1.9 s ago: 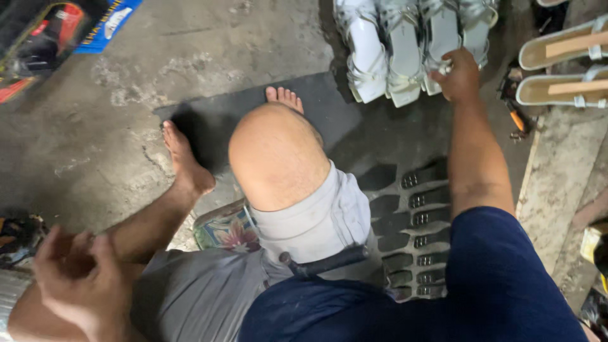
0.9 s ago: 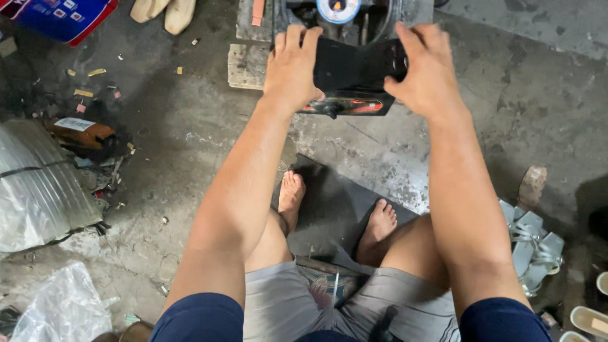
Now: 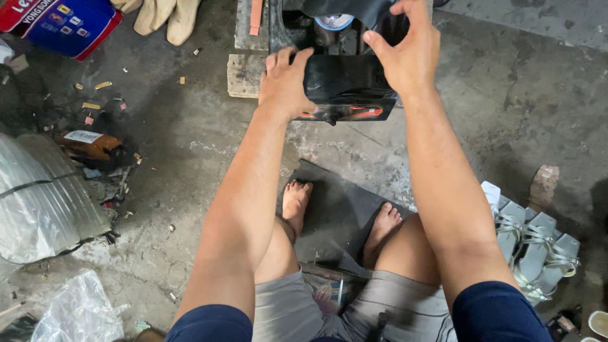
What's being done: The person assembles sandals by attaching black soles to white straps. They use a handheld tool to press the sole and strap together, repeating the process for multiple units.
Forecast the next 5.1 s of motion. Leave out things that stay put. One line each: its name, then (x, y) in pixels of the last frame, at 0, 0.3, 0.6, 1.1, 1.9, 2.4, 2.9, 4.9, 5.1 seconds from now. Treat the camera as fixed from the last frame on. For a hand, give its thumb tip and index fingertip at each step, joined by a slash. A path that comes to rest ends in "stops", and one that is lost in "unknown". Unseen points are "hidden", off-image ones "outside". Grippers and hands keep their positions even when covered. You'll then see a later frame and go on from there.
black sandal sole: (353, 11) (357, 20) (353, 59) (299, 24) (394, 285) (409, 280) stops
white strapped sandal upper: outside outside outside outside outside outside (483, 213) hidden (429, 140)
left hand: (315, 117)/(311, 47) (324, 91)/(304, 35) (320, 98)/(316, 73) (285, 49)/(271, 18) (370, 263)/(366, 262) (448, 310)/(445, 294) outside/(537, 316) (390, 108)/(340, 59) (379, 132)/(360, 74)
right hand: (369, 37)/(399, 10) (373, 45)/(403, 8) (377, 83)/(403, 37) (413, 65)/(450, 21) outside/(600, 329) outside (599, 298)/outside unknown

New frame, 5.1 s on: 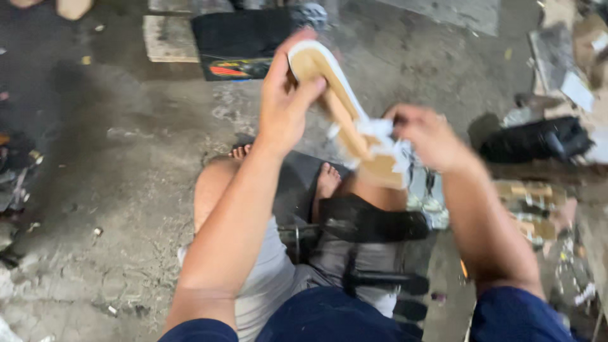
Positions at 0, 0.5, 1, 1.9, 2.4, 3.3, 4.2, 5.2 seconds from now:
black sandal sole: (372, 221) (402, 224) (407, 252) (344, 261) (348, 263) (364, 243) (361, 244) (345, 240)
white strapped sandal upper: (350, 119) (327, 210) (320, 238) (308, 267) (291, 226) (330, 223) (336, 228) (307, 223)
left hand: (322, 80)/(299, 35) (328, 190)/(327, 143) (320, 228)/(316, 188) (310, 243)/(330, 207) (326, 235)/(322, 206) (349, 277)/(341, 255) (353, 264)/(351, 217) (324, 224)/(320, 213)
right hand: (391, 127)/(384, 123) (446, 234)/(449, 232) (426, 257)/(429, 232) (350, 246)/(352, 227) (347, 246)/(356, 223) (378, 221)/(389, 211) (381, 238)/(384, 231) (360, 227)/(356, 214)

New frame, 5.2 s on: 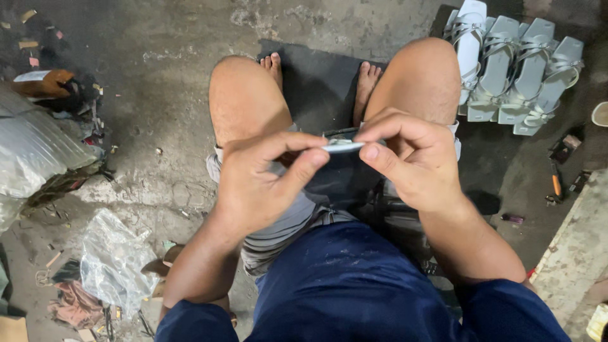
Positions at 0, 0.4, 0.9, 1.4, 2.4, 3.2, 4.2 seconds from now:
black sandal sole: (342, 173) (331, 144) (332, 134) (349, 133) (358, 135) (350, 139) (411, 214)
white strapped sandal upper: (342, 146) (326, 170) (330, 151) (347, 147) (351, 149) (341, 149) (395, 256)
left hand: (317, 154)/(313, 139) (265, 131)/(258, 115) (365, 165)/(373, 147) (379, 159)/(380, 149) (359, 151)/(355, 138) (379, 171)/(374, 150) (380, 253)/(380, 232)
right hand: (365, 156)/(363, 138) (387, 170)/(388, 148) (380, 161)/(384, 149) (391, 161)/(398, 144) (412, 164)/(407, 150) (409, 168)/(405, 154) (403, 297)/(404, 255)

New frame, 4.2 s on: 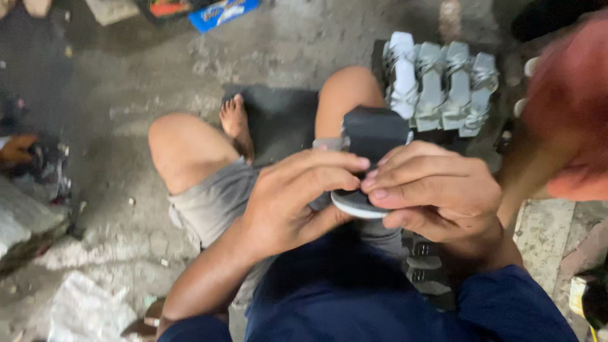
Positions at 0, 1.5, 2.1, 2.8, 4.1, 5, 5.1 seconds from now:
black sandal sole: (371, 157) (330, 133) (321, 137) hidden hidden hidden hidden
white strapped sandal upper: (366, 195) (330, 158) (329, 156) (330, 111) (279, 107) outside outside
left hand: (357, 205)/(350, 178) (322, 172)/(308, 157) (312, 174)/(301, 160) (323, 172)/(323, 157) (237, 80)/(241, 68) (205, 8)/outside (194, 0)/outside
right hand: (376, 220)/(371, 187) (341, 155)/(342, 136) (346, 150)/(348, 137) (351, 140)/(347, 129) (349, 138)/(338, 124) outside outside

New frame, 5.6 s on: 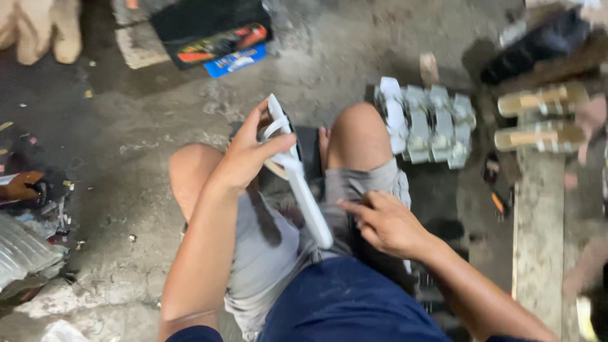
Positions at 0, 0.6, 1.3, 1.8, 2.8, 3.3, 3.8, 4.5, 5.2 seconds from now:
black sandal sole: (295, 155) (307, 253) (304, 245) (297, 241) (295, 246) (299, 251) (300, 227) (301, 238) hidden
white strapped sandal upper: (296, 171) (297, 246) (295, 244) (290, 243) (287, 249) (291, 252) (294, 229) (292, 240) (302, 245)
black-handled hammer: (366, 228) (400, 217) (364, 259) (356, 249) (345, 231) (342, 220) (352, 204) (348, 221) (360, 209)
left hand: (292, 141)/(274, 98) (298, 258)/(285, 201) (310, 271)/(292, 209) (302, 259)/(287, 218) (291, 247)/(273, 192) (290, 237)/(277, 193) (294, 228)/(283, 186) (293, 231)/(294, 208) (303, 228)/(306, 218)
right hand: (360, 225)/(338, 201) (369, 230)/(368, 208) (330, 270)/(324, 262) (319, 261)/(315, 252) (314, 243)/(310, 236) (312, 234)/(308, 227) (320, 221)/(316, 213) (319, 233)/(316, 225) (329, 225)/(324, 217)

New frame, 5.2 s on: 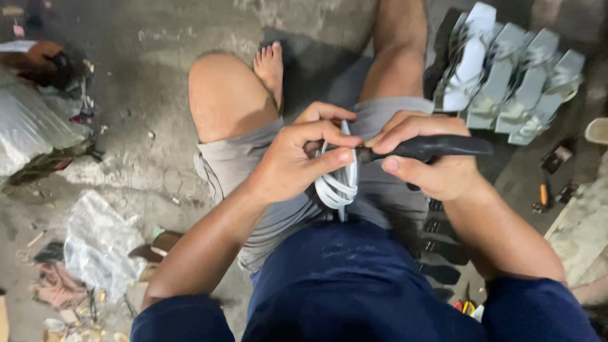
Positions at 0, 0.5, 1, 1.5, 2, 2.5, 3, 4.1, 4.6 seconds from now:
black sandal sole: hidden hidden (319, 160) (323, 161) (327, 161) (337, 167) (336, 165) (347, 167) (349, 169)
white strapped sandal upper: (342, 176) (345, 171) (330, 188) (339, 192) (322, 162) (332, 170) (330, 171) (340, 169) (342, 170)
black-handled hammer: (426, 148) (424, 194) (401, 222) (406, 209) (394, 230) (402, 216) (401, 215) (411, 209) (412, 209)
left hand: (349, 157)/(355, 145) (351, 210)/(363, 131) (343, 226)/(357, 188) (351, 211)/(355, 182) (335, 198)/(298, 130) (343, 228)/(337, 151) (342, 237)/(338, 172) (346, 230)/(347, 174) (349, 224)/(355, 167)
right hand: (384, 161)/(380, 150) (381, 207)/(380, 194) (368, 230)/(368, 220) (362, 216)/(366, 192) (355, 227)/(367, 206) (370, 230)/(368, 217) (365, 231)/(364, 221) (370, 232)/(368, 220) (369, 226)/(369, 214)

